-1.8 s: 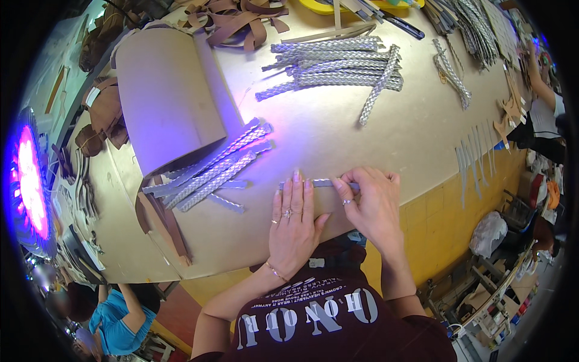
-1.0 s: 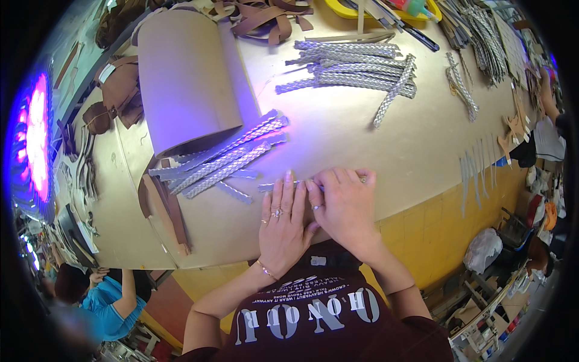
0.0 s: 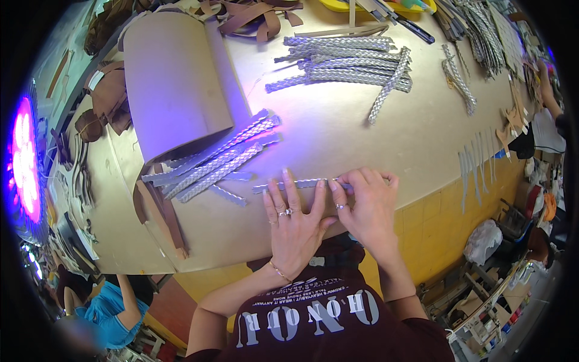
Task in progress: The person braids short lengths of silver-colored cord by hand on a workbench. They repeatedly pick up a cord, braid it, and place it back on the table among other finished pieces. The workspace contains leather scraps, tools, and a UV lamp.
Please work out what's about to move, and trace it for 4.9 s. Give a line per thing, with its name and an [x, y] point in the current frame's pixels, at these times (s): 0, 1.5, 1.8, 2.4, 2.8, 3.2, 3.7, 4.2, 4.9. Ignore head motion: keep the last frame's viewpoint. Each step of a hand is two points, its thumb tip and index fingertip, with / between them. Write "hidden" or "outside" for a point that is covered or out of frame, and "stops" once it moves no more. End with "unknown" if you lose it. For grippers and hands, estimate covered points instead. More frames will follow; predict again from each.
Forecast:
silver braided cord: [306, 183] [304, 183] [302, 183] [302, 184] [303, 183] [299, 179] [200, 165] [207, 162] hidden
silver braided cord: hidden hidden hidden hidden hidden hidden hidden [333, 63] [343, 181]
left hand: [330, 217]/[318, 180] [336, 219]/[328, 181] [338, 219]/[327, 180] [339, 219]/[339, 181] [342, 218]/[338, 182] [321, 193]/[324, 172] [206, 171]/[197, 155] [289, 195]/[290, 182] [331, 217]/[326, 176]
right hand: [334, 183]/[342, 184] [354, 191]/[361, 193] [359, 184]/[364, 187] [355, 184]/[362, 188] [366, 182]/[372, 177] [368, 193]/[353, 176] [375, 102]/[379, 89] [336, 64]/[337, 55] [357, 179]/[361, 172]

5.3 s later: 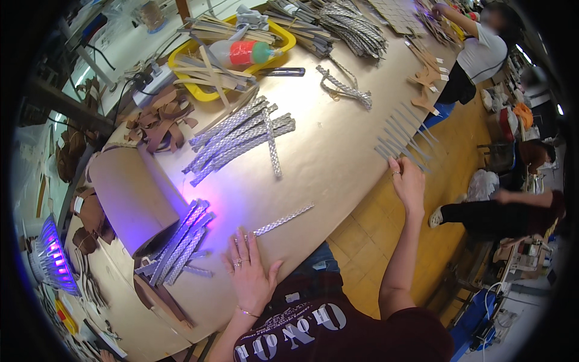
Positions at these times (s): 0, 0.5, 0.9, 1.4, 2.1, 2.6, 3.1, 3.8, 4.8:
silver braided cord: [283, 220] [267, 227] [267, 227] [267, 227] [260, 231] [274, 227] [275, 227] stops
thin gray strip: [391, 160] [297, 248] [271, 248] [285, 243] [263, 234] [276, 231] [274, 232] [279, 229] [285, 227]
left hand: [280, 261]/[248, 233] [274, 269]/[257, 251] [266, 265]/[269, 260] [257, 253]/[248, 242] [259, 257]/[253, 238] [260, 259]/[247, 242] [258, 260]/[246, 243] [256, 260]/[245, 240] [289, 258]/[260, 234]
right hand: [394, 158]/[398, 169] [302, 242]/[312, 240] [271, 265]/[265, 225] [288, 248]/[290, 241] [261, 234]/[267, 233] [259, 234]/[265, 232] [257, 236]/[263, 233] [269, 229]/[278, 227] [274, 228]/[283, 227]

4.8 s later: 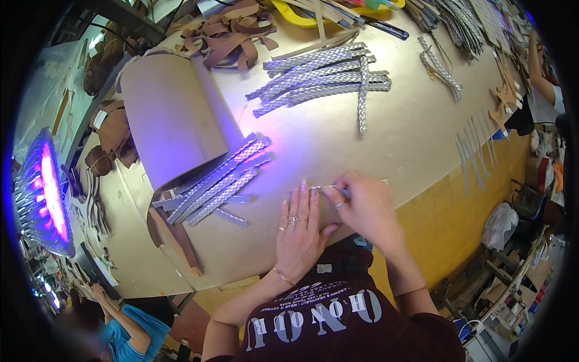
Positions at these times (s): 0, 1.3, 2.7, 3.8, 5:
silver braided cord: [337, 186] [341, 187] [339, 186] [338, 187] [192, 200]
left hand: [333, 225]/[312, 190] [344, 219]/[330, 189] [365, 224]/[354, 187] [366, 221]/[360, 187] [196, 221]/[182, 210]
right hand: [332, 189]/[341, 190] [362, 190]/[368, 189] [376, 187]/[382, 189] [372, 200]/[378, 180] [301, 88]/[298, 77]

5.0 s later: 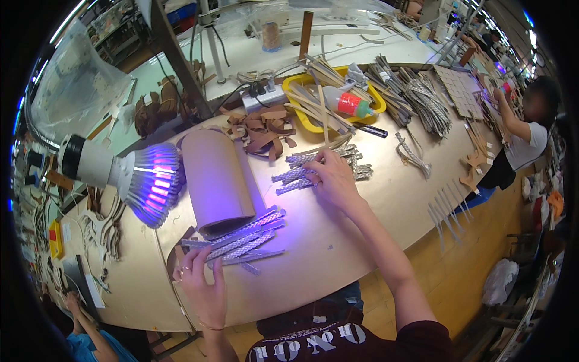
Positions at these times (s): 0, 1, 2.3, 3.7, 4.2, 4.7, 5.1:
silver braided cord: [312, 168] [349, 240] [338, 247] [339, 243] [339, 242] [339, 244] [335, 246]
thin gray strip: hidden hidden [405, 220] [332, 249] [330, 248] [334, 249] [335, 248]
left hand: [220, 261]/[211, 250] [338, 287]/[339, 258] [327, 284]/[325, 257] [305, 259]/[301, 242] [305, 260]/[302, 242] [303, 260]/[303, 241] [301, 262]/[301, 242]
right hand: [309, 177]/[307, 168] [346, 254]/[344, 243] [411, 227]/[416, 229] [317, 242]/[321, 246] [316, 242]/[321, 247] [322, 244]/[328, 247] [330, 247]/[337, 251]

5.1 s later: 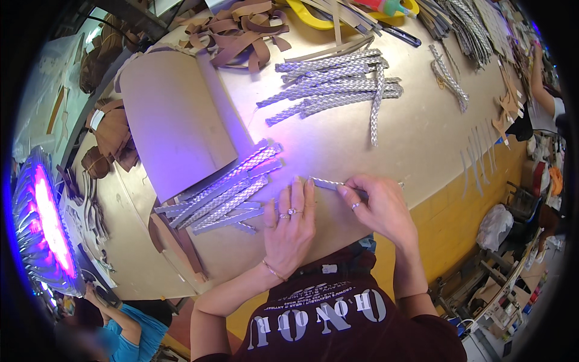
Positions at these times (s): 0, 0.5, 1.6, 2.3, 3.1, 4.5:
silver braided cord: [348, 186] [347, 187] [339, 185] [342, 184] [314, 186] [321, 185]
thin gray strip: [349, 190] [350, 191] [339, 188] [342, 188] [317, 189] [321, 189]
left hand: [305, 206]/[305, 182] [304, 209]/[305, 182] [335, 220]/[335, 185] [337, 217]/[338, 185] [332, 225]/[315, 185] [343, 221]/[340, 186]
right hand: [343, 190]/[351, 194] [340, 187]/[348, 189] [352, 189]/[359, 190] [370, 186]/[374, 188] [343, 190]/[350, 191] [370, 188]/[376, 193]

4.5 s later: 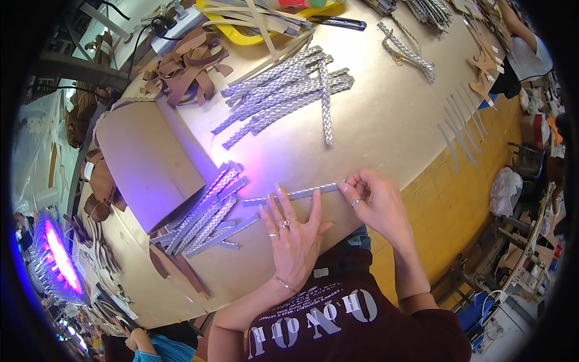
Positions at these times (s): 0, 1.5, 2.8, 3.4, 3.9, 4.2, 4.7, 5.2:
silver braided cord: hidden [325, 191] hidden hidden hidden hidden [340, 182] [340, 182]
left hand: [327, 223]/[315, 190] [309, 204]/[310, 189] [355, 215]/[347, 184] [352, 208]/[333, 174] [344, 194]/[331, 169] [344, 197]/[333, 175] [309, 216]/[314, 213] [305, 219]/[306, 216]
right hand: [343, 186]/[352, 190] [375, 137]/[380, 138] [261, 120]/[264, 105] [278, 124]/[284, 113] [289, 125]/[295, 118] [316, 135]/[323, 131] [339, 206]/[348, 204] [333, 218]/[341, 209]

